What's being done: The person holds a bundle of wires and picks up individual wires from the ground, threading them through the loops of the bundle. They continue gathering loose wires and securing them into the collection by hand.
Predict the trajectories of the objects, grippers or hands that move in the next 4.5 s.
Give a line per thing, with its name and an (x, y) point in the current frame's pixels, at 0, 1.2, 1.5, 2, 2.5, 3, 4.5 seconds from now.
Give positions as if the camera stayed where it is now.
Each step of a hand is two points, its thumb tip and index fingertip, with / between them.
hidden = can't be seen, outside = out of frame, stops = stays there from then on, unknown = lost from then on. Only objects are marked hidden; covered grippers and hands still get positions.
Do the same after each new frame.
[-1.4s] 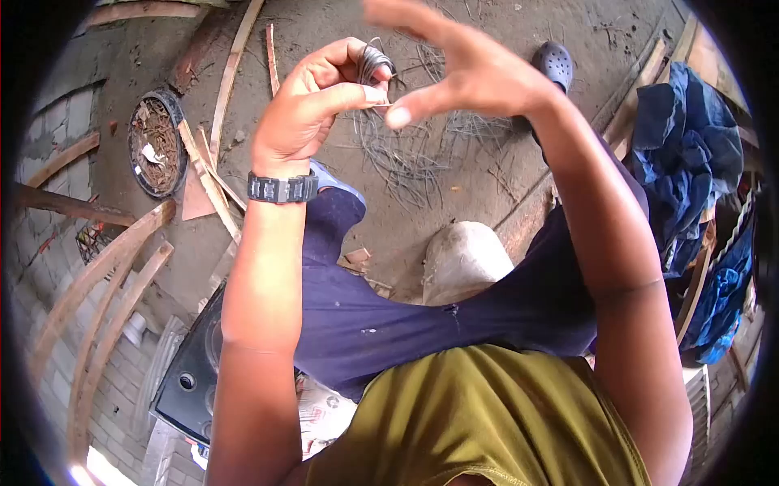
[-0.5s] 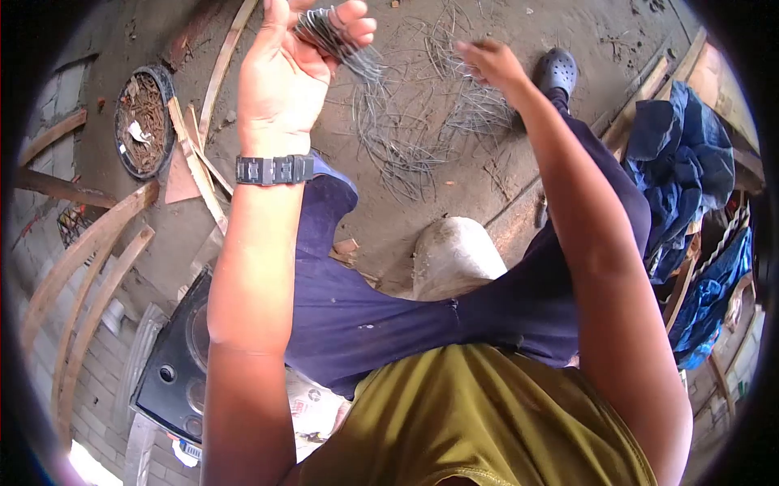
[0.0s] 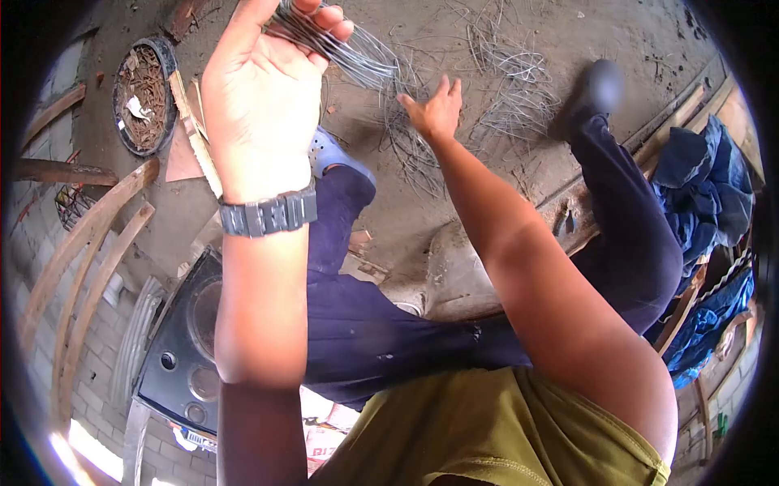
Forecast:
bundle of looped gray wires: (341, 49) (372, 74) (503, 86) (361, 46) (333, 32) (439, 61) (392, 35)
handful of bent wires: hidden (537, 99) (549, 83) (580, 73) (569, 43) (507, 71) (548, 73)
left hand: outside outside (536, 61)/(528, 25) outside outside outside outside
right hand: (400, 99)/(452, 77) (540, 163)/(556, 144) (549, 158)/(547, 126) (577, 124)/(581, 101) (546, 89)/(554, 80) (504, 127)/(527, 108) (547, 82)/(534, 26)

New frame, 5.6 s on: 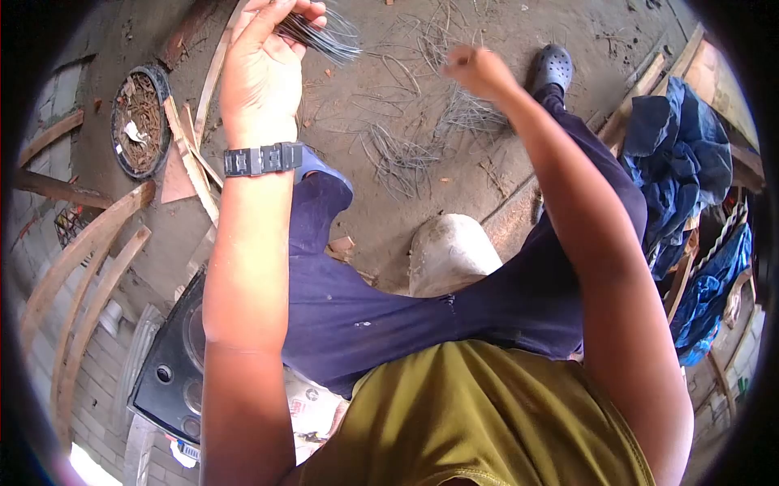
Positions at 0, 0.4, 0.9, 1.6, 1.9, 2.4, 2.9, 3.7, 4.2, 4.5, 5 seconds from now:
bundle of looped gray wires: (321, 34) (279, 53) (277, 52) (407, 33) (350, 13) (424, 61) (409, 45) (407, 55) (387, 60) (392, 46) (370, 38)
handful of bent wires: (399, 158) (384, 153) (397, 133) (478, 50) (492, 42) (535, 17) (525, 18) (503, 27) (494, 21) (491, 15) (510, 2)
left hand: outside (234, 15)/(251, 3) (238, 12)/outside (443, 37)/outside outside (447, 39)/(433, 17) (432, 46)/(414, 2) (421, 73)/(426, 5) (378, 37)/outside outside outside
right hand: (437, 70)/(450, 60) (384, 156)/(410, 134) (398, 132)/(406, 126) (457, 95)/(464, 75) (471, 66)/(477, 53) outside outside (454, 0)/(447, 19) outside/(452, 15) outside/(448, 17) outside/(463, 1)

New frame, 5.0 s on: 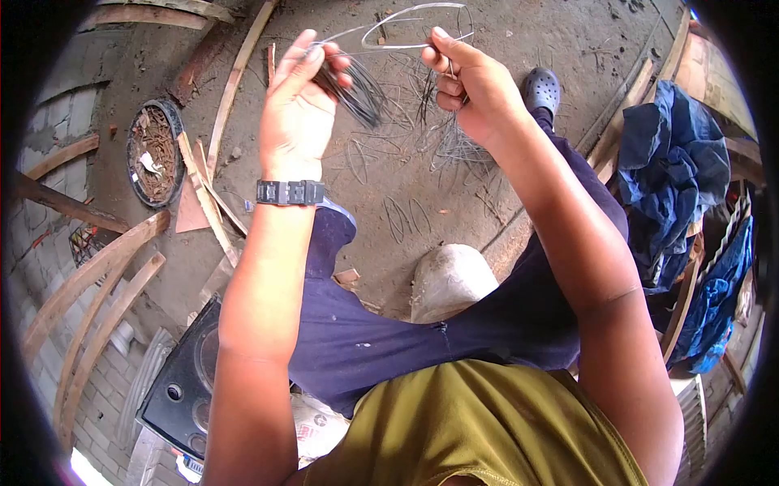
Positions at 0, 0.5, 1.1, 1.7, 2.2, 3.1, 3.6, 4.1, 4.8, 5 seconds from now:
bundle of looped gray wires: (348, 92) (363, 108) (345, 105) (380, 86) (342, 69) (372, 90) (363, 94) (350, 96) (318, 94) (342, 88)
handful of bent wires: (432, 61) (416, 78) (440, 81) (444, 77) (411, 81) (419, 96) (404, 75) (387, 93) (420, 37) (382, 57)
left hand: (299, 51)/(320, 33) (344, 57)/(363, 57) (347, 61)/(345, 39) (424, 104)/(389, 50) (364, 73)/(344, 32) (375, 90)/(380, 54) (324, 55)/(351, 39) (305, 48)/(334, 34) (260, 53)/(280, 36) (273, 47)/(331, 34)
right hand: (438, 35)/(428, 47) (422, 34)/(408, 47) outside outside (442, 58)/(443, 49) (409, 96)/(415, 80) (399, 60)/(394, 76) (387, 91)/(393, 81) (450, 32)/(434, 42) (401, 53)/(387, 67)

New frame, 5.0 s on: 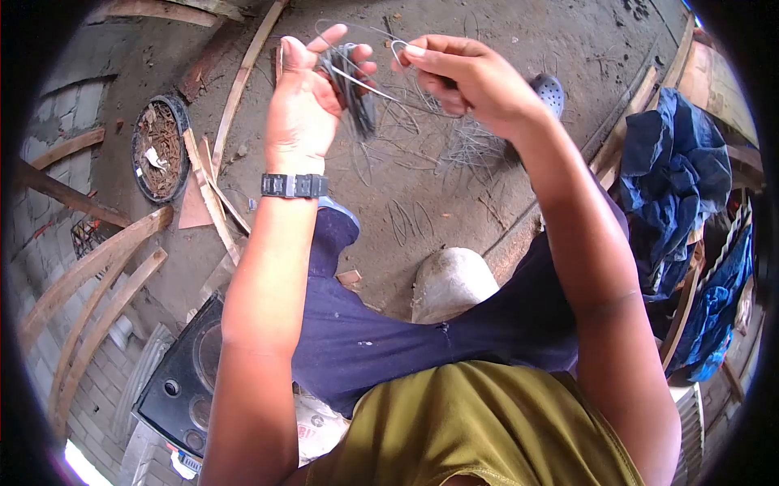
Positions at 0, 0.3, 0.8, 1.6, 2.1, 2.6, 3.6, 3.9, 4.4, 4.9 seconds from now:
bundle of looped gray wires: (352, 87) (336, 80) (379, 110) (378, 120) (372, 120) (382, 93) (260, 137) (252, 147) (252, 142) (239, 141)
handful of bent wires: (392, 58) (401, 83) (419, 72) hidden hidden hidden hidden hidden hidden hidden
left hand: (286, 45)/(342, 34) (277, 49)/(289, 30) (364, 59)/(381, 57) (388, 88)/(385, 63) (375, 72)/(376, 63) (411, 105)/(404, 55) (195, 103)/(206, 102) (184, 113)/(193, 112) (183, 107)/(194, 107) (192, 97)/(201, 96)
right hand: (410, 56)/(397, 69) (409, 81)/(409, 88) (428, 33)/(405, 50) outside (406, 77)/(420, 70) (404, 110)/(412, 98) outside outside outside (416, 173)/(411, 170)

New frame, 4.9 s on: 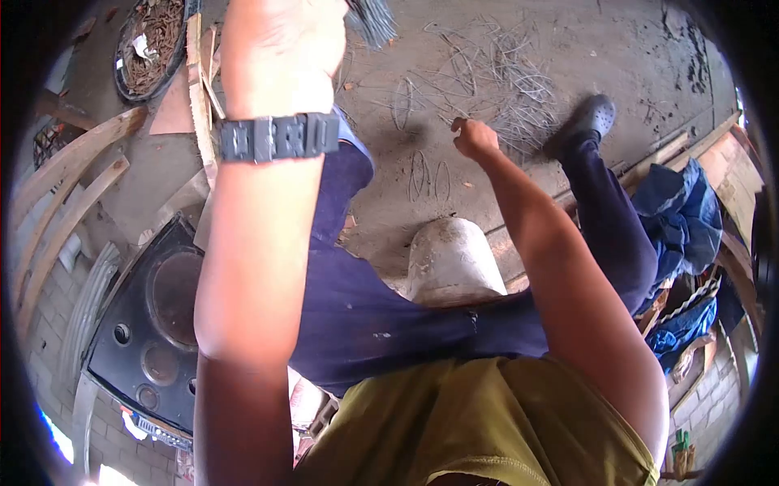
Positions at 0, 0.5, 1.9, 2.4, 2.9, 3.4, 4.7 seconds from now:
bundle of looped gray wires: (371, 18) (428, 1) (607, 55) (624, 85) (638, 79) (639, 115) (511, 184)
single tie wire: hidden (449, 109) (657, 68) (635, 47) (638, 52) (657, 77) hidden
left hand: outside outside outside (623, 137)/(655, 72) (676, 75)/(666, 44) (680, 85)/(662, 79) outside
right hand: (462, 136)/(455, 129) (453, 117)/(455, 114) (668, 94)/(674, 97) (639, 74)/(635, 74) (681, 85)/(666, 80) (657, 93)/(621, 47) (482, 134)/(495, 137)

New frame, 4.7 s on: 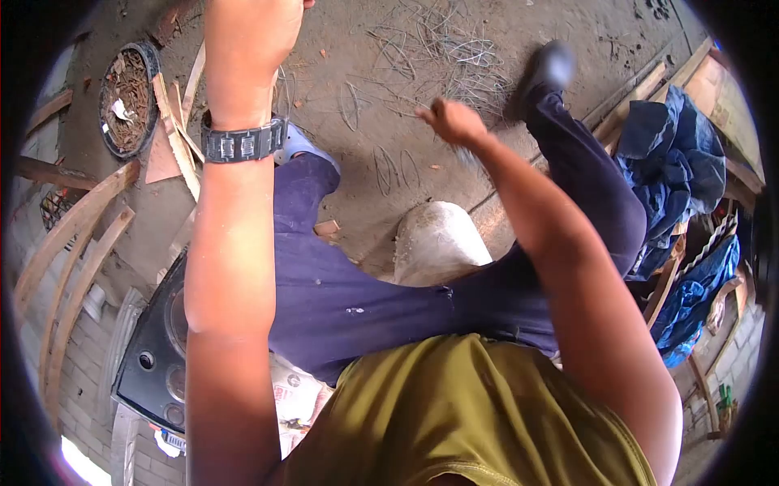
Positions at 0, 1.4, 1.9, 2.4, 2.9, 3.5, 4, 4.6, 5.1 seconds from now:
bundle of looped gray wires: (465, 153) (435, 168) stops
few thin wire loops: (396, 170) (373, 164) (356, 75) outside (473, 1) (459, 6) (377, 27) (357, 3) outside
tangled clump of wires: (477, 90) (477, 90) (477, 90) (477, 90) (477, 90) (477, 90) (477, 90) (460, 98) (469, 66)
left hand: outside (256, 10)/(260, 11) unknown
right hand: (416, 112)/(438, 112) (379, 164)/(389, 163) (374, 87)/(384, 81) (469, 14)/(470, 40) (493, 37)/(485, 19) outside (485, 97)/(484, 80) (469, 118)/(474, 92) (473, 96)/(476, 89)

